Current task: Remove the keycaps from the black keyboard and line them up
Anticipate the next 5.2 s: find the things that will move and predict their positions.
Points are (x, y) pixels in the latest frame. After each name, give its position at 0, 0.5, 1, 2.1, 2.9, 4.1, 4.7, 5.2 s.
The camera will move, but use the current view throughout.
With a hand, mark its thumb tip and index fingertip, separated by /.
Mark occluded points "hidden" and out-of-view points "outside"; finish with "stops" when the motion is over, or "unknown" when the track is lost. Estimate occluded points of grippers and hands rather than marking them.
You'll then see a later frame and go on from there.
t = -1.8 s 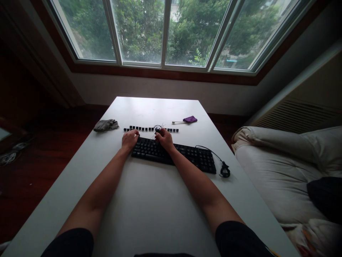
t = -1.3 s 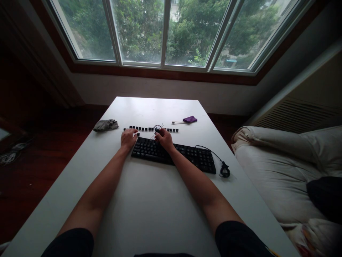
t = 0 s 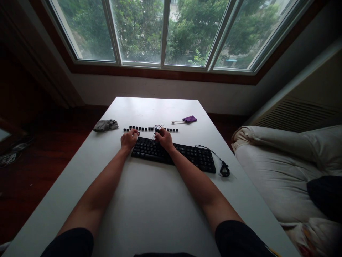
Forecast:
wire keycap puller: (159, 131) (159, 131) (159, 131) (159, 131) (158, 130) (151, 140) (154, 138) (155, 135)
left hand: (135, 134)/(138, 132) (135, 134)/(138, 131) (136, 135)/(139, 134) (142, 137)/(143, 133) (138, 135)/(140, 132) (145, 143)/(150, 141) (149, 145)/(153, 141) (151, 141)/(153, 139)
right hand: (155, 133)/(158, 134) (156, 133)/(158, 133) (156, 133)/(157, 133) (155, 133)/(158, 134) (155, 132)/(156, 133) (152, 143)/(152, 143) (154, 138)/(154, 137) (155, 135)/(156, 135)

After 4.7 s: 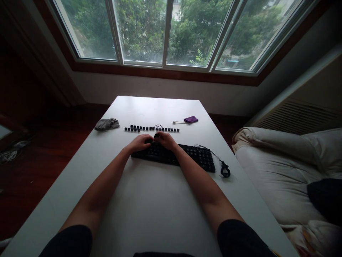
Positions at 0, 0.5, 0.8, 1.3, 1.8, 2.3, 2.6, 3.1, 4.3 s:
black keycap: hidden hidden hidden (154, 138) (152, 136) (141, 129) (140, 129) (141, 130) (142, 132)
left hand: (151, 144)/(155, 141) (153, 140)/(155, 138) (154, 140)/(154, 138) (153, 140)/(153, 137) (151, 138)/(153, 135) (141, 131)/(143, 127) (140, 131)/(141, 128) (141, 132)/(143, 129) (143, 134)/(143, 133)
right hand: (156, 138)/(156, 137) (157, 135)/(158, 135) (155, 135)/(156, 134) (156, 133)/(157, 133) stops

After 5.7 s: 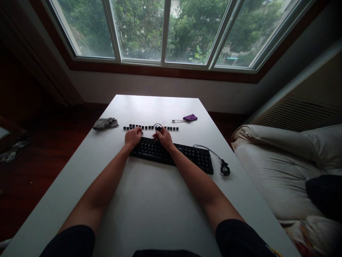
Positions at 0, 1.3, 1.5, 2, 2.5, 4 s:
wire keycap puller: (158, 131) (158, 130) (158, 131) (158, 130) (157, 132) (154, 140)
left hand: (139, 133)/(143, 130) (139, 134)/(141, 129) (140, 133)/(141, 127) (140, 134)/(142, 128) (142, 138)/(143, 139) (146, 153)/(147, 152)
right hand: (155, 131)/(157, 131) (155, 131)/(157, 131) (155, 131)/(156, 131) (155, 131)/(156, 131) (154, 133)/(155, 134) (154, 143)/(154, 144)

